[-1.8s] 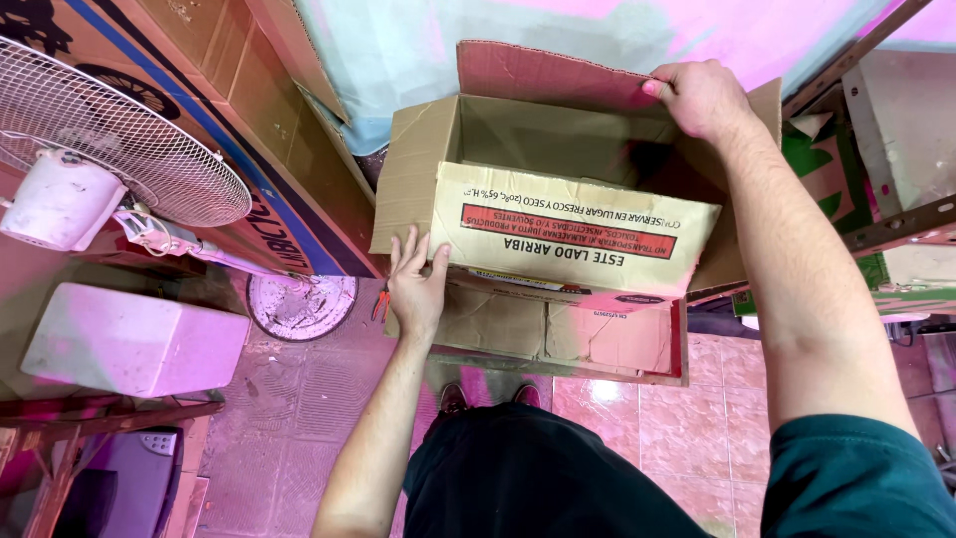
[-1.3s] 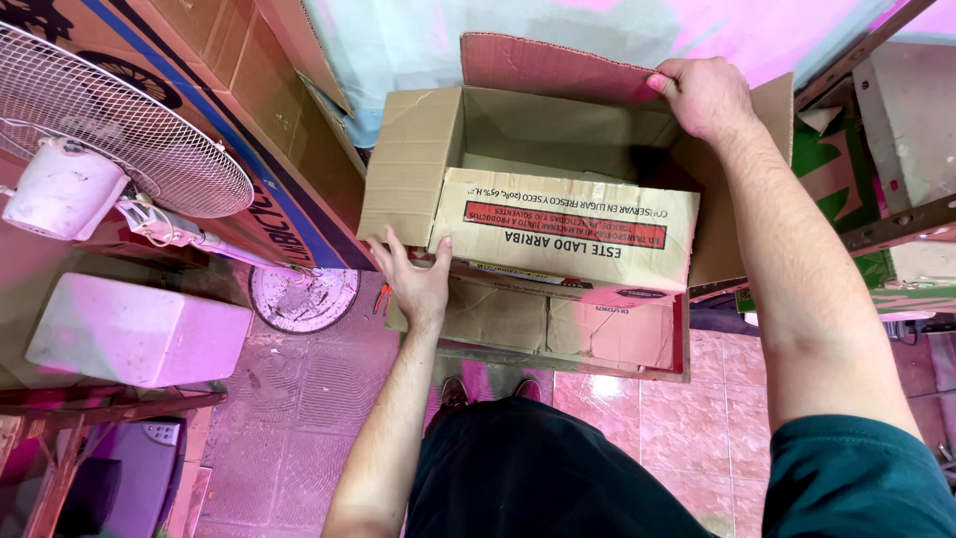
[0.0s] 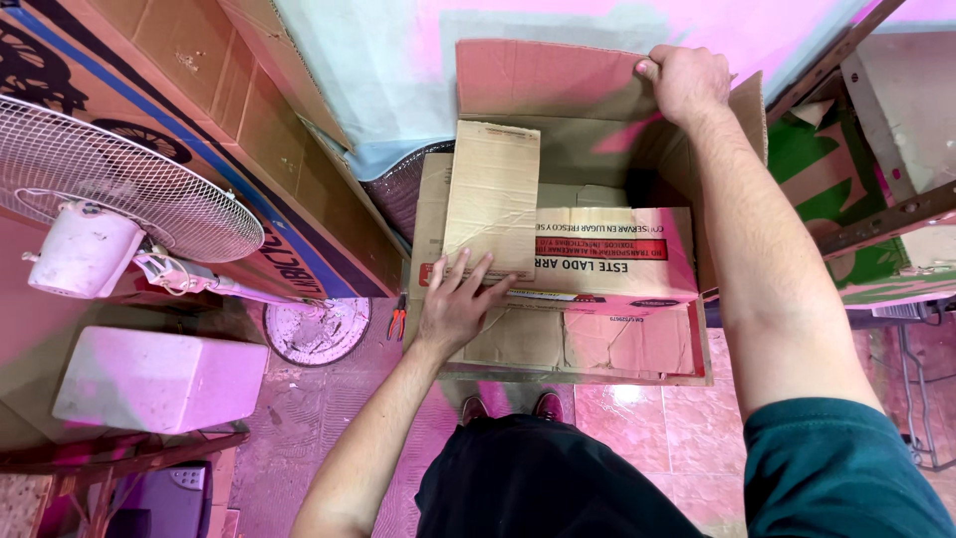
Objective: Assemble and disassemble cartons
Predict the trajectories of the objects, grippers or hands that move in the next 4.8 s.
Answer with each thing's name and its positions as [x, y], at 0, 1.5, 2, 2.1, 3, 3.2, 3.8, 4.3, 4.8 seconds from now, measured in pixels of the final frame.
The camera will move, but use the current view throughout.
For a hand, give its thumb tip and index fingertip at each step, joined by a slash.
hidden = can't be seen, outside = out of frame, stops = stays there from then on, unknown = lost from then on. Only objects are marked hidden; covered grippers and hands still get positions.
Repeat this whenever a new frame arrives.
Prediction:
Dos Hermanos cardboard box: [575, 202] [562, 227] [563, 228] [562, 217] [548, 228] [559, 238] [841, 420] outside outside
left hand: [489, 286]/[514, 274] [671, 196]/[685, 216] [574, 225]/[602, 221] [564, 215]/[590, 190] [461, 207]/[438, 207] [462, 219]/[438, 215] [703, 360]/[686, 320] [907, 456]/[865, 383] outside
right hand: [637, 60]/[652, 79] [632, 256]/[624, 276] [577, 260]/[623, 225] [583, 239]/[622, 200] [644, 219]/[665, 212] [663, 236]/[684, 221] outside outside outside

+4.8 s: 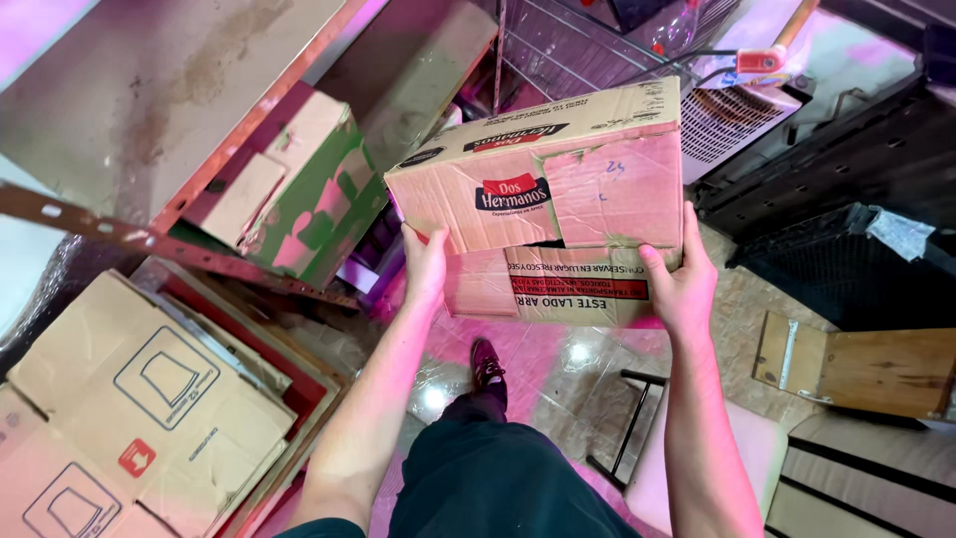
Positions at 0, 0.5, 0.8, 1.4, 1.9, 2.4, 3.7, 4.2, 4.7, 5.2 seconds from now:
Dos Hermanos cardboard box: [545, 202] [548, 103] [509, 65] [433, 38] [389, 73] [385, 75] [403, 101] [403, 101] [403, 101] hidden
left hand: [452, 222]/[406, 214] [407, 129]/[417, 151] [388, 89]/[380, 108] [426, 70]/[374, 101] [419, 100]/[375, 98] [412, 132]/[383, 90] outside/[288, 494] outside outside outside
right hand: [644, 246]/[692, 201] [697, 109]/[681, 117] [620, 82]/[622, 70] [473, 38]/[489, 40] [424, 76]/[428, 47] [434, 96]/[416, 74] [348, 272]/[320, 315] [278, 449]/[281, 459] outside [156, 492]/[113, 446]

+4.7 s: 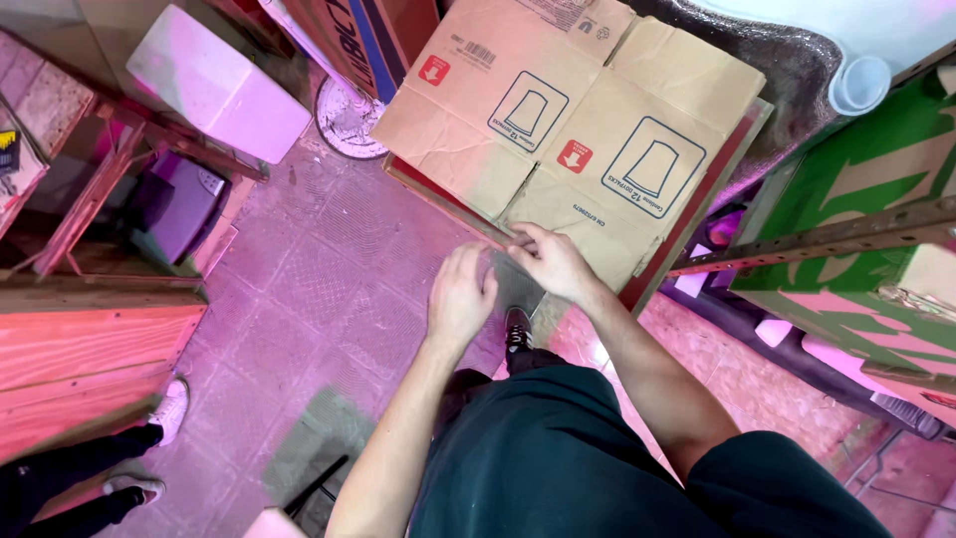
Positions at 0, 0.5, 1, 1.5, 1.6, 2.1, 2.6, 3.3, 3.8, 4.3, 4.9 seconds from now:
brown carton with blue cup drawings: [565, 134] [565, 134] [572, 123] [570, 126] [565, 120] [562, 113] [566, 132] [556, 130] [568, 111] [584, 89] [596, 89]
left hand: [489, 273]/[491, 246] [462, 165]/[434, 103] [463, 202]/[502, 149] [465, 193]/[499, 181] [472, 175]/[487, 172] [492, 135]/[531, 86] [485, 163]/[508, 125] [461, 141]/[492, 92] [491, 36]/[493, 3] outside [601, 22]/outside
right hand: [510, 251]/[508, 229] [556, 196]/[604, 153] [521, 256]/[559, 189] [535, 259]/[560, 204] [537, 258]/[557, 207] [568, 193]/[574, 190] [581, 168]/[588, 138] [562, 210]/[574, 133] [564, 163]/[621, 97] [573, 159]/[584, 167] [491, 150]/[520, 134]

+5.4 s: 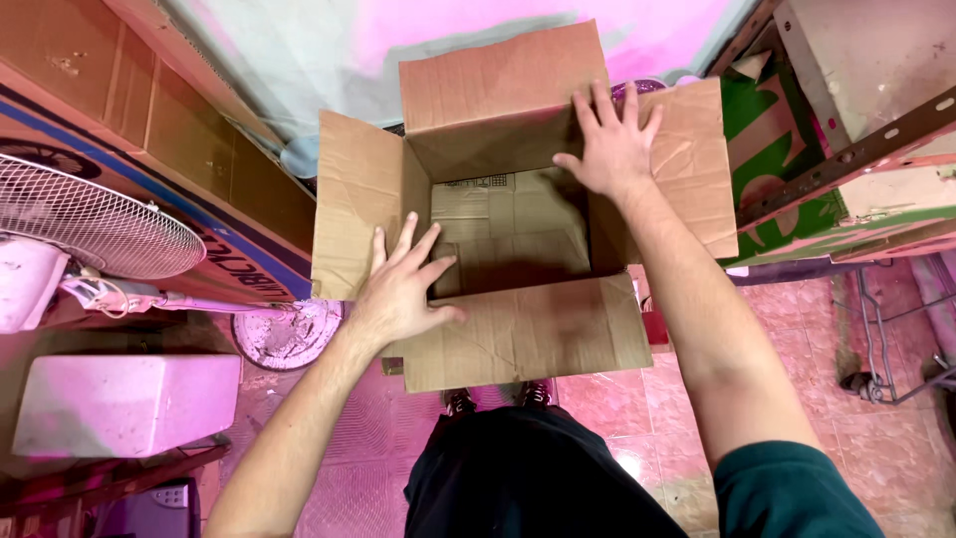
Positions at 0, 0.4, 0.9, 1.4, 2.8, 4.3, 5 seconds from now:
brown carton with blue cup drawings: [511, 217] [516, 229] [519, 241] [520, 219] [527, 215] [542, 203] [538, 230]
left hand: [463, 319]/[452, 261] [464, 315]/[435, 264] [413, 330]/[414, 254] [432, 301]/[409, 259] [435, 301]/[430, 268] [573, 193]/[560, 191] [678, 248]/[723, 225]
right hand: [551, 157]/[577, 89] [558, 145]/[574, 119] [568, 132]/[577, 117] [573, 133]/[576, 119] [545, 166]/[582, 118] [531, 207]/[547, 170] [495, 259]/[540, 232]

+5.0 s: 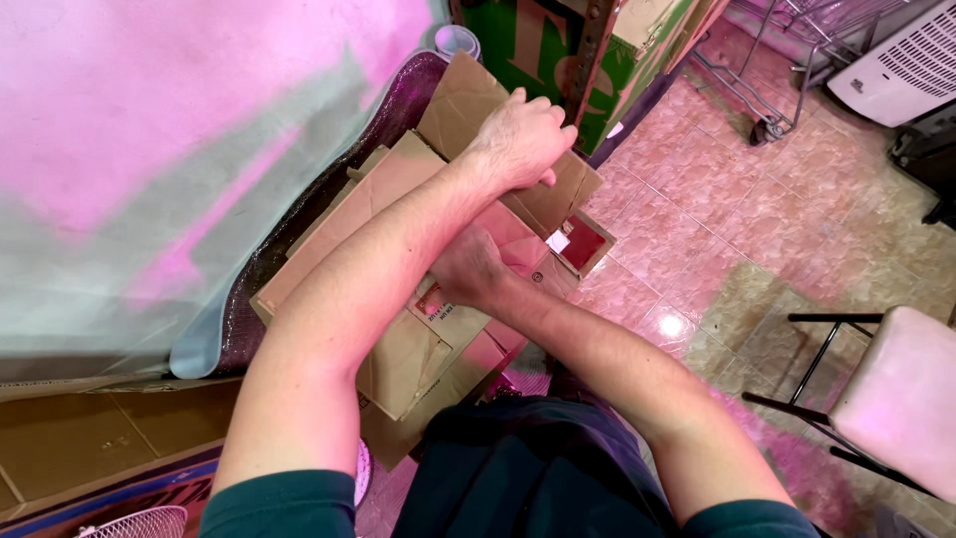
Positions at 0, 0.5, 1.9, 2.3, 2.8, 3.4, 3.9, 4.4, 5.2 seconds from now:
brown carton with blue cup drawings: [433, 262] [429, 281] [411, 278] [400, 286] [413, 280] [370, 253] [372, 264] [384, 254] [390, 242]
left hand: [548, 183]/[564, 137] [473, 188]/[487, 203] [404, 267]/[400, 238] [355, 337]/[301, 322] [356, 334]/[304, 338] [290, 396]/[279, 380] [372, 288]/[347, 266] [365, 306]/[307, 302] [358, 377]/[300, 370]
right hand: [421, 313]/[436, 261] [427, 315]/[462, 278] [425, 273]/[425, 228] [425, 226]/[433, 164] [435, 220]/[432, 172] [503, 145]/[482, 166] [398, 282]/[358, 245] [431, 243]/[422, 188] [537, 178]/[500, 170]

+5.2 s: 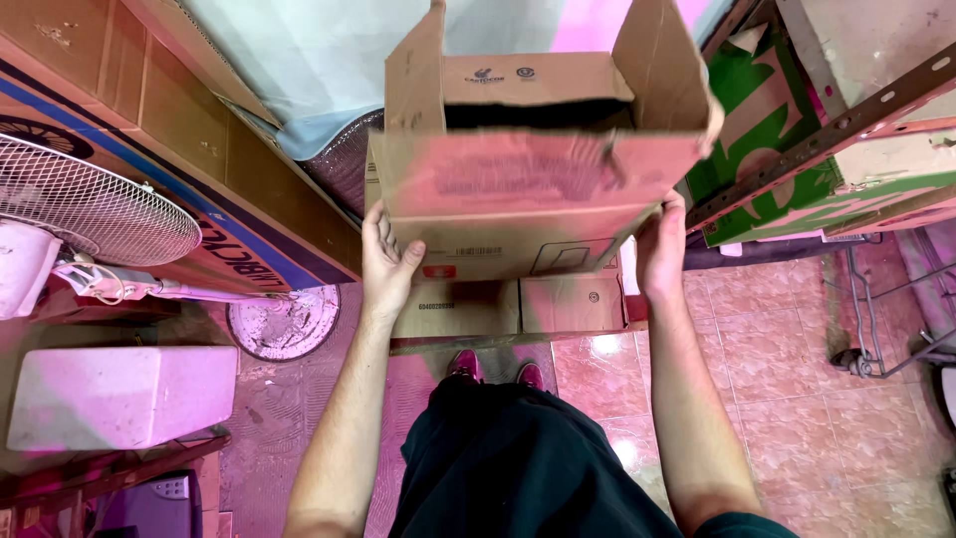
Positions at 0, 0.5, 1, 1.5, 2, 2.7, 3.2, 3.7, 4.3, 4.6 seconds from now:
brown carton with blue cup drawings: [530, 164] [518, 165] [524, 179] [517, 168] [507, 166] [518, 159] [518, 160] [516, 164] [515, 217] [503, 218]
left hand: [419, 243]/[381, 204] [386, 181]/[431, 189] [493, 250]/[520, 249] [459, 233]/[416, 205] [415, 214]/[372, 174] [423, 194]/[426, 187] [518, 227]/[494, 214] [635, 185]/[692, 142] [633, 158]/[624, 168] [618, 162]/[612, 182]
right hand: [684, 208]/[655, 183] [652, 150]/[668, 113] [569, 155]/[560, 117] [579, 70]/[581, 76] [574, 37]/[586, 52] [577, 14]/[593, 23] [576, 55]/[594, 65] [536, 187]/[553, 168] [529, 250]/[546, 197] [533, 220]/[540, 219]

